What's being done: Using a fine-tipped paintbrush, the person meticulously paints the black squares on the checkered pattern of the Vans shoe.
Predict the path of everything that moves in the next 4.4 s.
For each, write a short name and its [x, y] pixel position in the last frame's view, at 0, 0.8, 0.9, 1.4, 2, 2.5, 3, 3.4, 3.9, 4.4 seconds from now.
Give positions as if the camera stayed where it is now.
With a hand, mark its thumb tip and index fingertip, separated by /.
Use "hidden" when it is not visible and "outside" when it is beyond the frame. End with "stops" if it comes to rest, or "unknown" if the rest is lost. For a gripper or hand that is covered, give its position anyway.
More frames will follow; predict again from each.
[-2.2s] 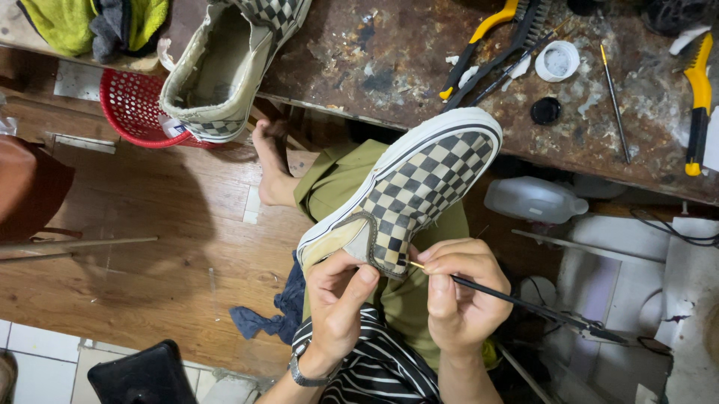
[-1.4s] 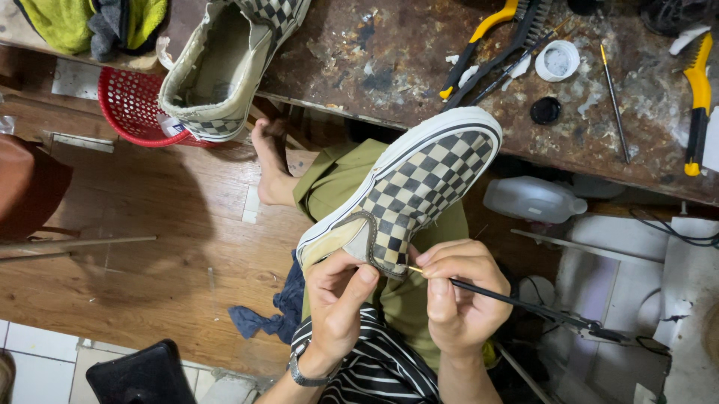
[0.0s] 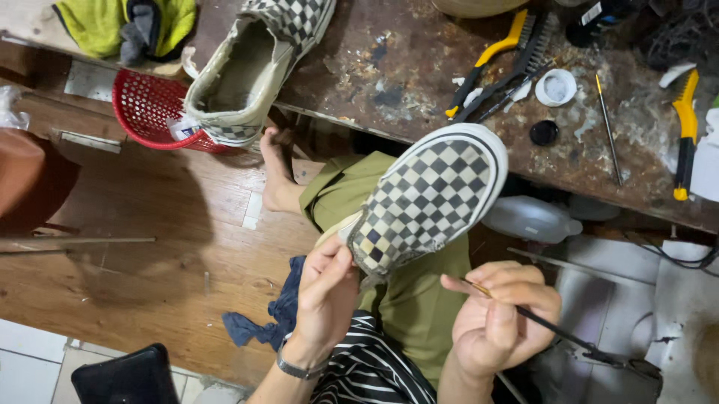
checkered slip-on shoe: [418, 204] [403, 220] [400, 217] [414, 210] stops
black-handled fine paintbrush: [532, 316] [509, 219] [514, 212] [512, 222] stops
left hand: [348, 254]/[369, 226] [385, 226]/[390, 196] [382, 212]/[386, 188] [393, 212]/[396, 189] [395, 216]/[397, 193] stops
right hand: [506, 302]/[503, 293] [452, 211]/[451, 205] [452, 204]/[449, 202] [443, 210]/[446, 213] stops

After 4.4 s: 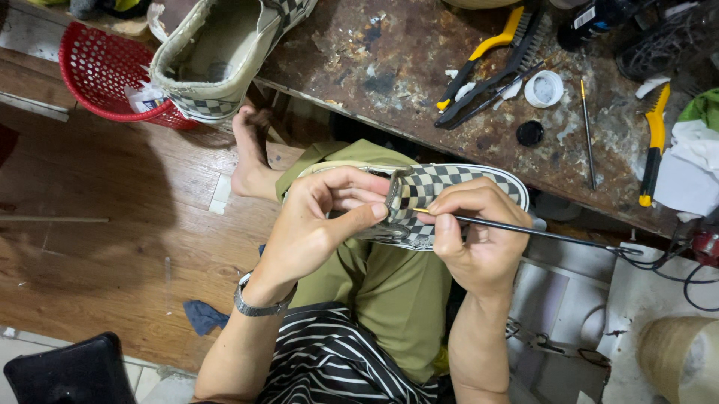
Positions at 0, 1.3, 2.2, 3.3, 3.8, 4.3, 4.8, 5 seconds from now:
black-handled fine paintbrush: [511, 228] [516, 224] [579, 272] [536, 265] [500, 271] [491, 266] stops
left hand: [386, 215]/[389, 190] [386, 211]/[389, 187] [366, 165]/[376, 176] [390, 169]/[393, 175] [391, 185]/[394, 185] stops
right hand: [437, 205]/[438, 211] [441, 204]/[441, 210] [549, 250]/[546, 240] [488, 238]/[474, 221] [450, 233]/[446, 232] [443, 230]/[441, 229] stops

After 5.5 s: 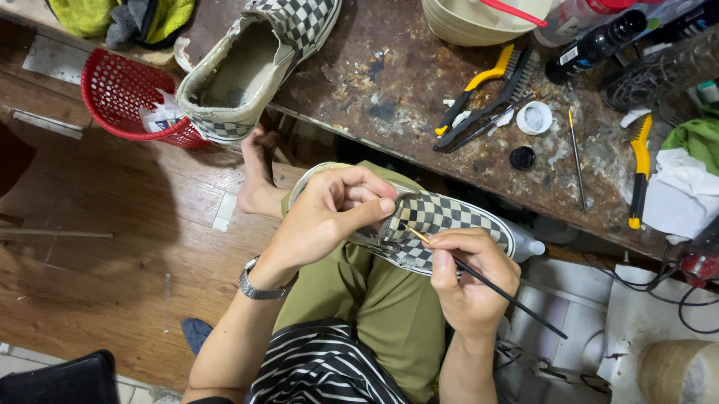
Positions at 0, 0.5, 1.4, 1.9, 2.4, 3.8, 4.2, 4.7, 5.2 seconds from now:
checkered slip-on shoe: [410, 227] [410, 227] [410, 226] [409, 226] [410, 227] [416, 232] [440, 255] [443, 256] [450, 271]
black-handled fine paintbrush: [484, 281] [484, 280] [484, 282] [483, 279] [482, 277] [695, 365] outside outside outside
black heat gun with red nozzle: [702, 250] [702, 250] [702, 250] [702, 250] [702, 250] [702, 250] outside outside outside
left hand: [393, 204]/[395, 203] [393, 203]/[395, 204] [392, 203]/[394, 204] [393, 204]/[395, 203] [392, 203]/[395, 204] [386, 200]/[385, 216] [434, 195]/[405, 232] [451, 176]/[413, 212] [459, 198]/[416, 232]
right hand: [441, 244]/[435, 246] [439, 245]/[435, 246] [438, 247]/[433, 248] [439, 243]/[436, 245] [439, 242]/[435, 244] outside outside outside outside

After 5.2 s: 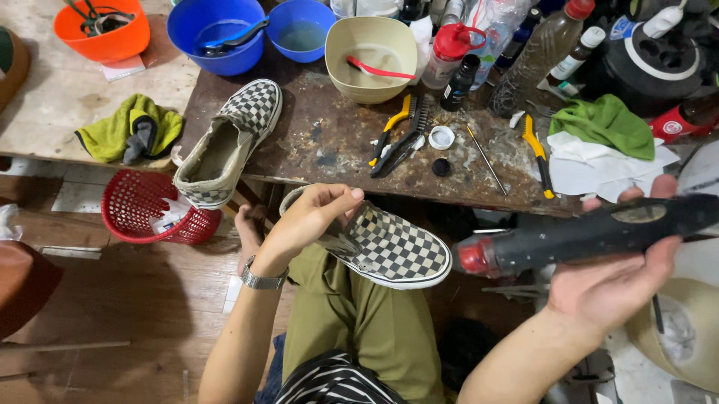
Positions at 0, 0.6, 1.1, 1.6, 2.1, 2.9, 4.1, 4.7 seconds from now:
black-handled fine paintbrush: [656, 305] [668, 300] [614, 312] [598, 310] [588, 310] [579, 308] [574, 319] [576, 323]
black heat gun with red nozzle: [595, 233] [571, 236] [561, 234] [553, 234] [550, 229] [536, 231] [540, 241] [541, 247]
left hand: [363, 191]/[343, 222] [365, 195]/[341, 226] [365, 196]/[343, 229] [358, 201]/[352, 232] [351, 199]/[361, 222] [347, 196]/[360, 223] [343, 203]/[353, 226] [323, 215]/[347, 231]
right hand: [675, 242]/[668, 189] [681, 231]/[648, 189] [658, 260]/[648, 203] [642, 260]/[641, 201] [634, 254]/[639, 199] [618, 252]/[618, 193] [621, 270]/[627, 206] [616, 277]/[623, 212]

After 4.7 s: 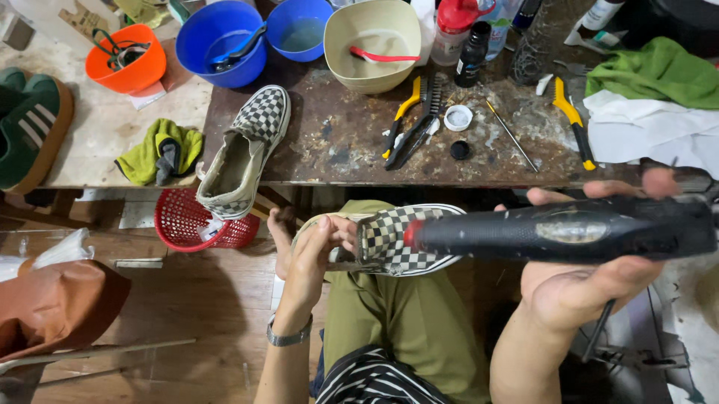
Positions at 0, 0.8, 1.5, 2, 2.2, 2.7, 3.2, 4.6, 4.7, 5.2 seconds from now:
checkered slip-on shoe: [380, 240] [378, 242] [378, 241] [376, 241] [376, 241] [377, 241] [376, 243] [363, 248] [361, 249] [354, 249]
black-handled fine paintbrush: [602, 320] [597, 318] [593, 314] [586, 315] [592, 318] [589, 317] [584, 323] [616, 156] [597, 160] [458, 218]
black heat gun with red nozzle: [564, 231] [557, 231] [551, 231] [551, 229] [554, 231] [553, 229] [570, 204] [587, 118] stops
left hand: [328, 217]/[357, 230] [326, 216]/[360, 237] [327, 216]/[362, 234] [328, 216]/[361, 233] [328, 216]/[361, 233] [329, 217]/[362, 233] [326, 217]/[357, 236] [336, 231]/[335, 257] [335, 232]/[337, 254] [346, 237]/[353, 245]
right hand: [645, 267]/[658, 185] [642, 265]/[652, 178] [633, 259]/[638, 172] [628, 263]/[645, 177] [638, 261]/[651, 178] [635, 263]/[650, 180] [674, 206]/[647, 146] [660, 111]/[693, 91] [680, 156]/[716, 119] [446, 191]/[448, 168]

